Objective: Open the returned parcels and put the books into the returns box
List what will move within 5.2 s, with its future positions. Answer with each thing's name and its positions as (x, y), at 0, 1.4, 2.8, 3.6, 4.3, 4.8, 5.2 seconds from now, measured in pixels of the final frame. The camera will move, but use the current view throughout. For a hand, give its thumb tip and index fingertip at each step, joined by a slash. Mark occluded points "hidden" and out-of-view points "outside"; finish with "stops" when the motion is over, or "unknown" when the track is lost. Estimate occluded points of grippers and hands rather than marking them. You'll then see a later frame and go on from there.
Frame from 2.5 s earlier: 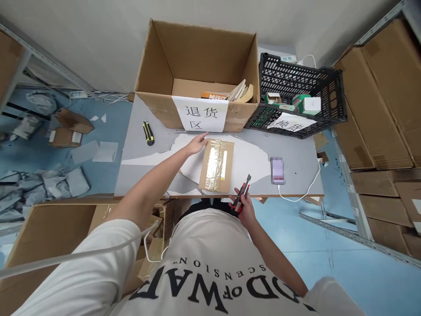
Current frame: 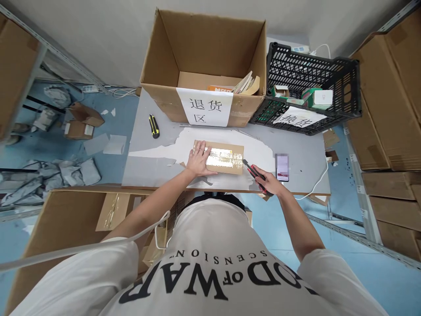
small taped cardboard parcel: (220, 158) (217, 159) (214, 163) (215, 163) (211, 162) (210, 161) (217, 162)
orange book: hidden hidden hidden (240, 160) hidden hidden (217, 154)
left hand: (217, 173)/(210, 147) (214, 172)/(214, 157) (213, 176)/(210, 159) (208, 177)/(198, 145) (209, 176)/(197, 146) (209, 175)/(196, 144) (209, 171)/(189, 150)
right hand: (255, 180)/(252, 165) (242, 158)/(243, 146) (226, 149)/(220, 149) (235, 175)/(244, 153) (225, 170)/(220, 164) (227, 163)/(223, 161) (230, 155)/(228, 153)

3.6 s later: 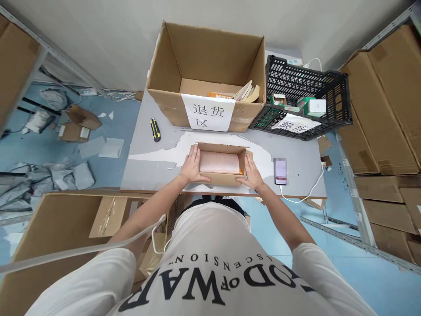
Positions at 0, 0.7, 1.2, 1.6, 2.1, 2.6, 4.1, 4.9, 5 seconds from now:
orange book: (241, 163) hidden hidden (220, 158) (222, 157) (231, 160) (236, 162) (254, 116) (251, 127)
white translucent wrapping sheet: (219, 162) (216, 161) (214, 159) (218, 157) (220, 157) (230, 160) (218, 166) (155, 157) (160, 161)
left hand: (211, 180)/(201, 149) (211, 179)/(200, 149) (211, 178)/(199, 148) (212, 174)/(192, 153) (196, 158)/(222, 166) unknown
right hand: (237, 178)/(245, 157) (226, 173)/(221, 168) (228, 166)/(225, 164) (233, 158)/(231, 156) (244, 154)/(241, 154) (254, 161)/(253, 154) (237, 146)/(241, 144) (279, 138)/(283, 137) (267, 150)/(269, 146)

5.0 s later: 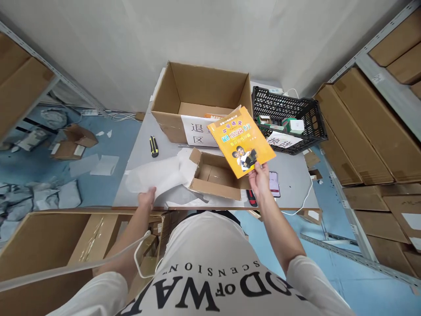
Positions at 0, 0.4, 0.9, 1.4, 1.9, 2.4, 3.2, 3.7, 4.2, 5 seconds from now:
orange book: (241, 142) (236, 146) (224, 149) (227, 166) (220, 156) (221, 154) (223, 155) (232, 156) (225, 143) (217, 145)
left hand: (161, 187)/(155, 187) (185, 178)/(169, 166) (206, 178)/(207, 170) (198, 186)/(204, 178) (208, 193)/(210, 181) (212, 187)/(208, 177) (216, 185)/(211, 181) (211, 188)/(213, 183) (196, 177)/(208, 180) (204, 175)/(203, 174)
right hand: (256, 161)/(258, 158) (239, 172)/(246, 161) (244, 172)/(241, 164) (253, 142)/(247, 125) (243, 124)/(238, 124) (224, 122)/(220, 123) (229, 128)/(221, 119) (241, 127)/(237, 125) (240, 115)/(236, 114) (233, 168)/(230, 156)

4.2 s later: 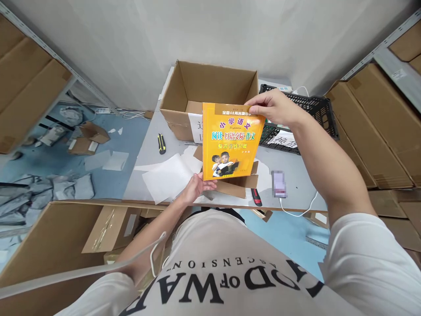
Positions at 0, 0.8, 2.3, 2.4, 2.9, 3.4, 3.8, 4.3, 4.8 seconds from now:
small taped cardboard parcel: (232, 183) (232, 183) (232, 183) (232, 183) (232, 183) (227, 170) (225, 165) (222, 170) (220, 172)
orange book: (231, 141) (223, 143) hidden (236, 114) (216, 111) stops
left hand: (202, 174)/(213, 177) (209, 172)/(208, 171) (178, 185)/(177, 188) (181, 187)/(178, 189) (194, 186)/(193, 181) (203, 186)/(203, 182) (198, 180)/(198, 175) (200, 181)/(200, 181) (199, 195)/(200, 187)
right hand: (247, 112)/(243, 112) (238, 166)/(235, 154) unknown

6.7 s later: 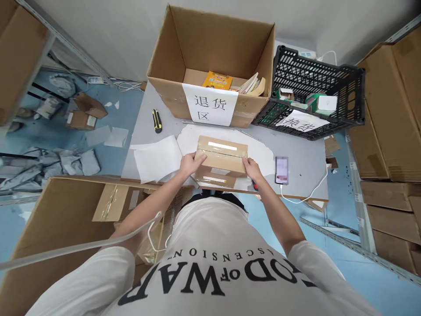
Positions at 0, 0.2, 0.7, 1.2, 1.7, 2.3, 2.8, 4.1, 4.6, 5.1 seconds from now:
red and black utility knife: (255, 185) (255, 185) (255, 165) (203, 152) (210, 155) (260, 166) (267, 174) (259, 173) stops
left hand: (205, 155)/(201, 157) (207, 164)/(200, 161) (206, 164)/(197, 159) (206, 163)/(197, 159) (205, 163)/(197, 159) (205, 162)/(196, 160) (205, 162)/(197, 160) (214, 172)/(216, 166) stops
right hand: (242, 155)/(241, 163) (242, 161)/(241, 166) (256, 174)/(259, 168) (218, 159)/(207, 153) (223, 159)/(210, 156) (275, 170)/(255, 163) (265, 184)/(268, 176) (230, 161)/(231, 148) (231, 154)/(232, 148) (214, 157)/(206, 146)

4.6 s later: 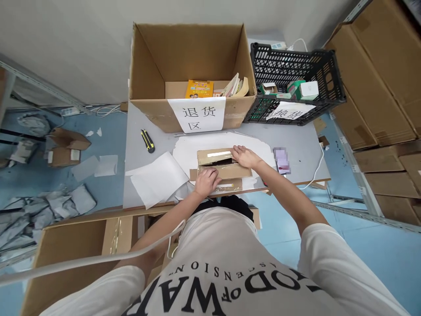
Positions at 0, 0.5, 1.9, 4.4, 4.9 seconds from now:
small taped cardboard parcel: (222, 168) (221, 167) (223, 167) (295, 258) (277, 215)
left hand: (221, 179)/(220, 173) (221, 179)/(221, 172) (224, 188)/(228, 170) (279, 228)/(278, 236) (272, 217)/(272, 206)
right hand: (232, 157)/(231, 150) (216, 164)/(206, 155) (247, 156)/(242, 147) unknown

